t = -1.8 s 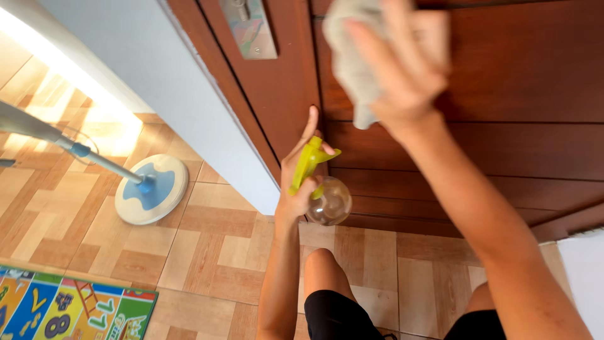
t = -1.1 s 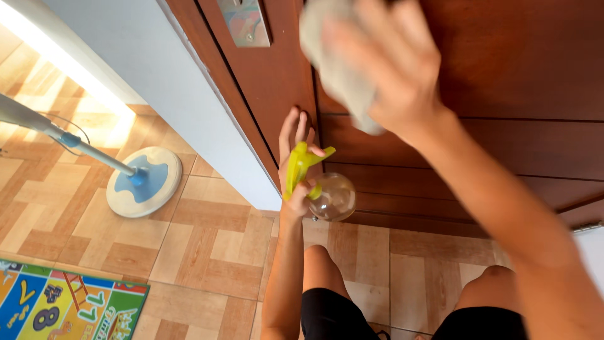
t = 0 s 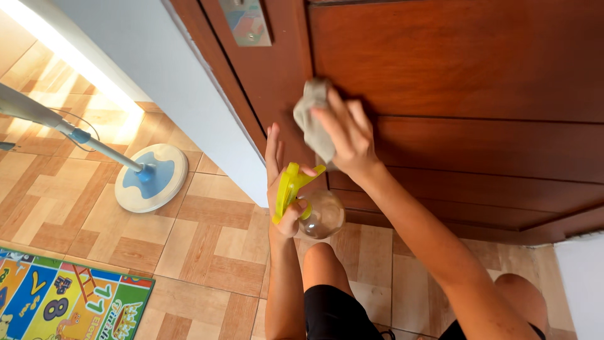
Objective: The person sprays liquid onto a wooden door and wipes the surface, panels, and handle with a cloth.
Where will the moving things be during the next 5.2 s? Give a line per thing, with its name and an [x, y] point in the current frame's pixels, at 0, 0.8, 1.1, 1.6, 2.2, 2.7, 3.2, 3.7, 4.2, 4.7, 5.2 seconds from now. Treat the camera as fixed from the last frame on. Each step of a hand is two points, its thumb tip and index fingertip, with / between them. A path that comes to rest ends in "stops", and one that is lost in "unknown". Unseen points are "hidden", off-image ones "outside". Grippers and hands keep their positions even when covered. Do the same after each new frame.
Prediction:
gray cleaning cloth: [316, 115] [415, 63] [540, 79] [520, 43] [594, 53] [555, 62] [350, 66] [526, 116] [594, 84] outside outside
clear spray bottle with yellow trigger: [310, 202] [400, 182] [409, 176] [400, 176] [396, 176] [365, 192] [383, 190] [447, 191] [513, 188] [523, 169] [523, 167]
left hand: [301, 201]/[314, 175] [404, 175]/[413, 151] [409, 174]/[423, 150] [402, 173]/[417, 153] [396, 174]/[414, 153] [365, 187]/[381, 168] [380, 200]/[393, 172] [448, 191]/[471, 169] [514, 188]/[544, 165] [528, 167]/[546, 142] [522, 172]/[541, 141]
right hand: [308, 120]/[318, 103] [412, 72]/[406, 56] [504, 76]/[534, 60] [515, 57]/[549, 22] [550, 62]/[601, 35] [528, 72]/[574, 35] [351, 88]/[354, 71] [502, 132]/[521, 109] [559, 101]/[592, 77] outside outside

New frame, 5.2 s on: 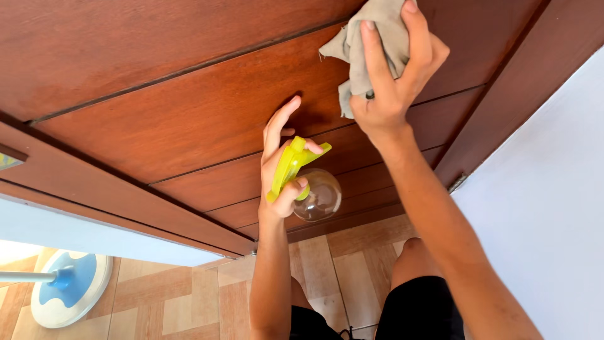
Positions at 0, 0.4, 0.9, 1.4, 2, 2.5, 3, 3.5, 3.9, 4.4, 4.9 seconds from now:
gray cleaning cloth: [370, 49] [383, 114] [400, 125] [437, 74] [482, 53] [510, 8] [454, 107] [376, 146] [337, 144] [180, 183] [224, 216]
clear spray bottle with yellow trigger: [308, 180] [341, 166] [353, 158] [380, 151] [403, 140] [401, 139] [399, 147] [322, 190] [284, 230] [196, 279] [209, 282]
left hand: [304, 186]/[317, 153] [337, 168]/[351, 134] [352, 157]/[366, 127] [376, 149]/[391, 120] [395, 140]/[415, 112] [392, 141]/[414, 115] [394, 149]/[420, 120] [317, 195]/[329, 164] [279, 230]/[290, 203] [189, 285]/[197, 252] [204, 281]/[210, 253]
right hand: [357, 67]/[361, 37] [371, 116]/[377, 102] [391, 126]/[397, 110] [420, 78]/[435, 59] [465, 60]/[482, 40] [497, 16]/outside [443, 113]/[461, 93] [360, 160]/[356, 158] [328, 154]/[334, 134] [173, 211]/[165, 183] [228, 234]/[218, 224]

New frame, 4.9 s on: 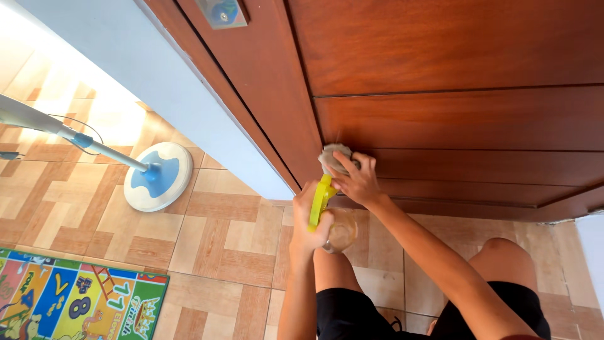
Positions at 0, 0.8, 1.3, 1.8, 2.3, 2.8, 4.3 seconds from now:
gray cleaning cloth: [334, 159] [338, 157] [367, 131] [409, 102] [404, 148] [424, 159] [472, 161]
clear spray bottle with yellow trigger: [330, 217] [342, 214] [351, 210] [364, 210] [383, 207] [408, 200] [448, 209]
left hand: [327, 214]/[336, 189] [336, 216]/[344, 188] [344, 210]/[357, 181] [358, 209]/[372, 181] [377, 206]/[393, 179] [404, 200]/[419, 172] [439, 208]/[470, 185]
right hand: [332, 178]/[327, 165] [340, 175]/[332, 163] [361, 145]/[360, 144] [391, 118]/[391, 117] [406, 158]/[398, 157] [413, 167]/[413, 166] [456, 165]/[467, 154]

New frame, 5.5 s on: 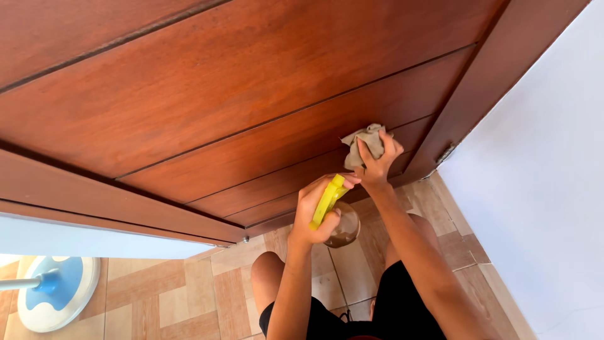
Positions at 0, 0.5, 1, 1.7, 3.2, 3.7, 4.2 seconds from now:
gray cleaning cloth: [363, 146] [374, 115] [395, 84] [412, 100] [453, 102] [522, 11] [461, 121]
clear spray bottle with yellow trigger: [336, 213] [353, 200] [362, 191] [379, 170] [438, 140] [436, 127] [444, 121]
left hand: [332, 214]/[347, 186] [348, 202]/[365, 175] [358, 193]/[375, 167] [373, 171]/[392, 145] [432, 140]/[460, 113] [434, 127]/[463, 102] [440, 122]/[474, 91]
right hand: [353, 148]/[354, 138] [365, 118]/[368, 108] [385, 86]/[391, 73] [401, 105]/[412, 88] [428, 117]/[452, 97] [511, 27]/outside [454, 133]/[465, 105]

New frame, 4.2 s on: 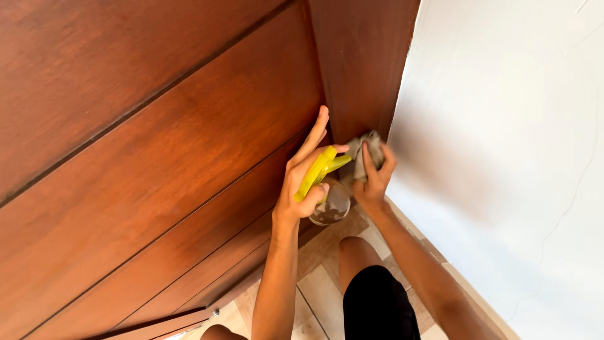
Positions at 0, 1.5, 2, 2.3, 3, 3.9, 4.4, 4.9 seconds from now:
gray cleaning cloth: [365, 155] [351, 170] [372, 119] [374, 154] [358, 159] [350, 184] [319, 203] [317, 191]
clear spray bottle with yellow trigger: [325, 187] [318, 211] [325, 204] [326, 202] [321, 209] [294, 244] [280, 259] [275, 277]
left hand: [321, 191]/[343, 151] [313, 209]/[331, 186] [319, 202]/[336, 179] [321, 202]/[335, 181] [315, 210]/[331, 187] [287, 243]/[300, 219] [274, 257]/[287, 231] [273, 277]/[282, 250]
right hand: [364, 166]/[362, 141] [343, 177]/[351, 162] [364, 131]/[382, 113] [369, 156]/[382, 144] [351, 161]/[358, 148] [355, 179]/[356, 173] [321, 204]/[326, 192] [318, 191]/[326, 180]

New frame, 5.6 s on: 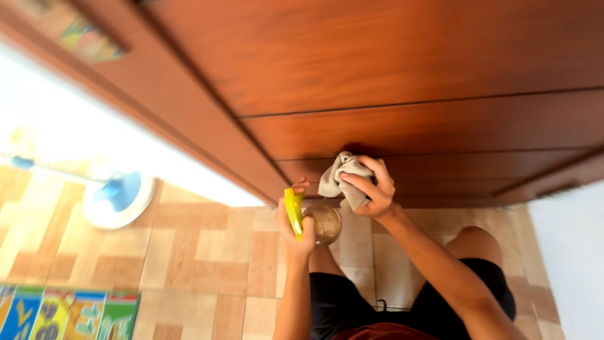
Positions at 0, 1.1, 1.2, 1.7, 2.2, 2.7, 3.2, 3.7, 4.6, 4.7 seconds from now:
gray cleaning cloth: [343, 179] [251, 190] [232, 175] [233, 182] [204, 131] [281, 195] [221, 166] [274, 201] [273, 201] [261, 193]
clear spray bottle with yellow trigger: [313, 219] [253, 246] [253, 247] [251, 248] [267, 242] [263, 252] [258, 256] [258, 256] [257, 254] [262, 250]
left hand: [305, 218]/[306, 189] [249, 249]/[245, 223] [247, 248]/[243, 224] [246, 252]/[241, 226] [261, 245]/[258, 217] [259, 254]/[255, 228] [252, 257]/[247, 232] [253, 256]/[249, 231] [252, 254]/[249, 230] [257, 252]/[254, 228]
right hand: [345, 183]/[348, 170] [261, 201]/[246, 186] [246, 187]/[232, 182] [245, 191]/[235, 187] [215, 147]/[199, 140] [287, 202]/[276, 191] [229, 178]/[218, 174] [287, 208]/[286, 204] [279, 208]/[274, 202] [270, 204]/[260, 192]

